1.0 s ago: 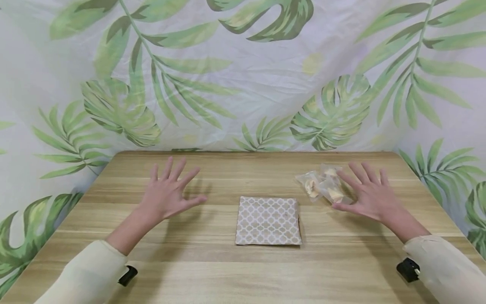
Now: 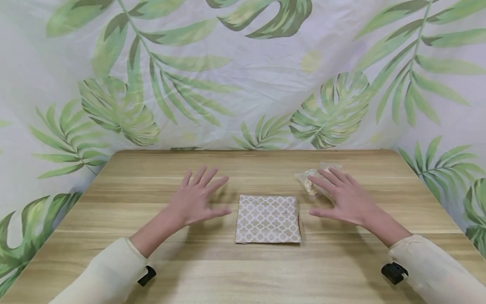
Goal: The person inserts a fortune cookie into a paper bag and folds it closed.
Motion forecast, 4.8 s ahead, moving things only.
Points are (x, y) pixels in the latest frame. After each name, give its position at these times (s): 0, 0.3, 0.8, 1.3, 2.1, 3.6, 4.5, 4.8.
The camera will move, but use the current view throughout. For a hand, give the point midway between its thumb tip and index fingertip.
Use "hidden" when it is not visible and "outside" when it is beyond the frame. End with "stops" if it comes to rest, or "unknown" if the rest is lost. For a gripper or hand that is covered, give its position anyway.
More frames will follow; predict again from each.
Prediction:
left hand: (220, 193) (231, 200) (243, 209) (245, 216) (242, 218) (245, 216) stops
right hand: (300, 193) (292, 196) (285, 205) (285, 213) (284, 216) (281, 212) stops

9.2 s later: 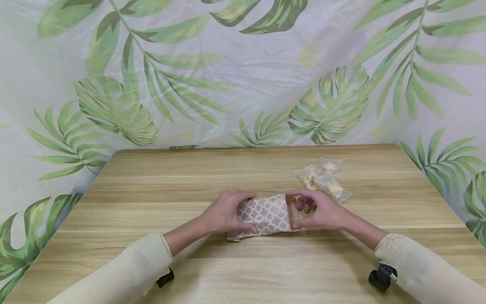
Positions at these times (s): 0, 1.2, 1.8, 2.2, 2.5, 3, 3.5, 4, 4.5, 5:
wrapped fortune cookie: (333, 187) (333, 187) (333, 189) (333, 189) (333, 189) (333, 189) (333, 191) (333, 191) (331, 193) (325, 194)
right hand: (280, 209) (309, 183) (322, 181) (325, 182) (326, 185) (323, 187) (321, 189) (321, 189) (321, 190) (317, 191)

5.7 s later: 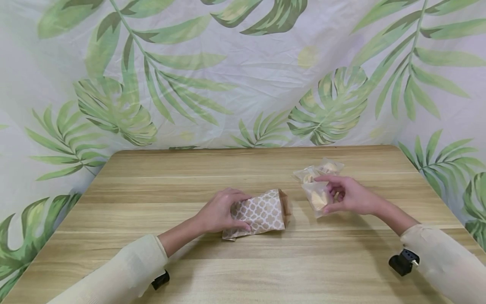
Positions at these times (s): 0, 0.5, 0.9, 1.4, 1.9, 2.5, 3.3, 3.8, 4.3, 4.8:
wrapped fortune cookie: (318, 199) (313, 203) (308, 205) (302, 204) (299, 204) (295, 203) (295, 204) (292, 206) stops
right hand: (308, 195) (304, 198) (298, 200) (294, 198) (290, 199) (289, 200) (288, 204) (286, 205) stops

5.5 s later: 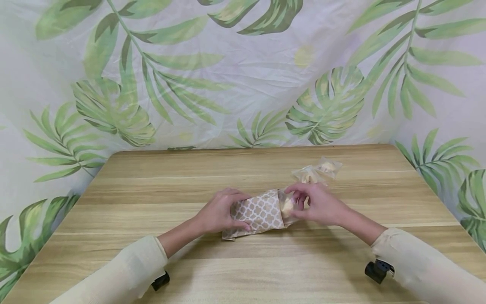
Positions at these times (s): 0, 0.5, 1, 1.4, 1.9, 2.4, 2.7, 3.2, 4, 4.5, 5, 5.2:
right hand: (278, 204) (279, 205) (272, 207) (271, 206) (271, 204) (271, 205) (271, 205) (280, 202) (285, 198) (288, 195) (295, 187) (298, 182)

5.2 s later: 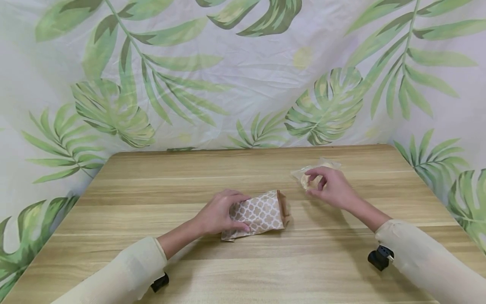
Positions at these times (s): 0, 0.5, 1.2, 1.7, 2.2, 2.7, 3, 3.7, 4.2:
wrapped fortune cookie: (305, 179) (306, 180) (305, 183) (305, 187) (305, 190) (305, 192) (306, 193) (304, 194) (300, 197)
right hand: (297, 183) (300, 178) (300, 181) (299, 186) (299, 189) (302, 190) (303, 191) (300, 192) (297, 194)

